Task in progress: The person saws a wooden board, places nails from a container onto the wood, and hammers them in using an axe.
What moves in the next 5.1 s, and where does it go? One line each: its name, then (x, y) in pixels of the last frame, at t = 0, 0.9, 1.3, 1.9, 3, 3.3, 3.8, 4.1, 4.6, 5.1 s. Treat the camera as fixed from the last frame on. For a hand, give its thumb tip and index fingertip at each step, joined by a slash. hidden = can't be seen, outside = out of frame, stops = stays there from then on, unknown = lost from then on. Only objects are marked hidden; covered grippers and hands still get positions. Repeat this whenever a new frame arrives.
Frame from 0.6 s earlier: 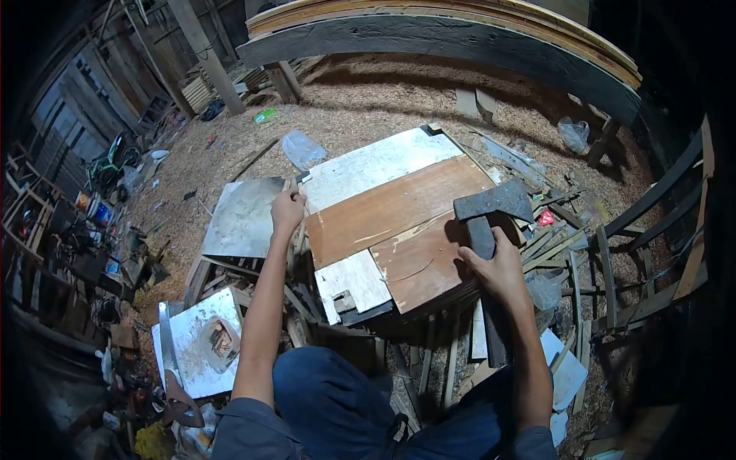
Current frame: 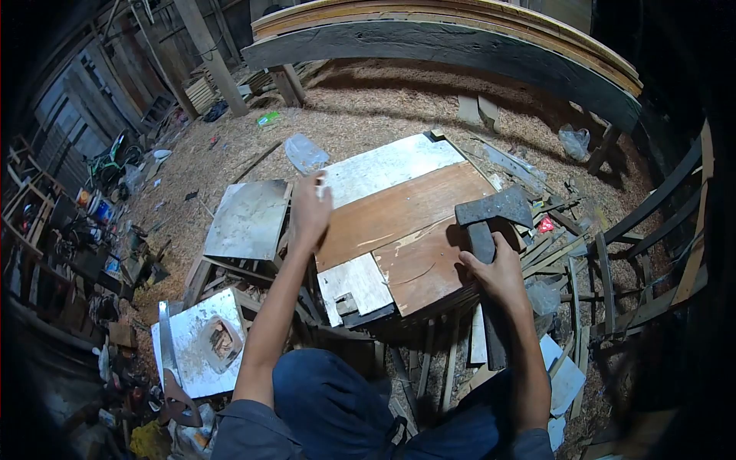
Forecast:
axe with a dark handle: (483, 244) (483, 244) (483, 244) (483, 244) (486, 229) (469, 236) (476, 253) (490, 270) stops
left hand: (327, 188)/(323, 178) (389, 213)/(386, 210) (389, 213)/(384, 211) (419, 283)/(414, 269) (373, 266)/(369, 252) (371, 265)/(366, 252) (372, 265)/(367, 255) (373, 266)/(368, 258) (371, 263)/(370, 261) (364, 258)/(357, 264)
right hand: (461, 255)/(484, 246) (462, 255)/(484, 243) (463, 254)/(483, 245) (461, 253)/(483, 244) (476, 254)/(491, 233) (469, 265)/(482, 248) (468, 265)/(486, 258) (478, 276)/(490, 273) stops

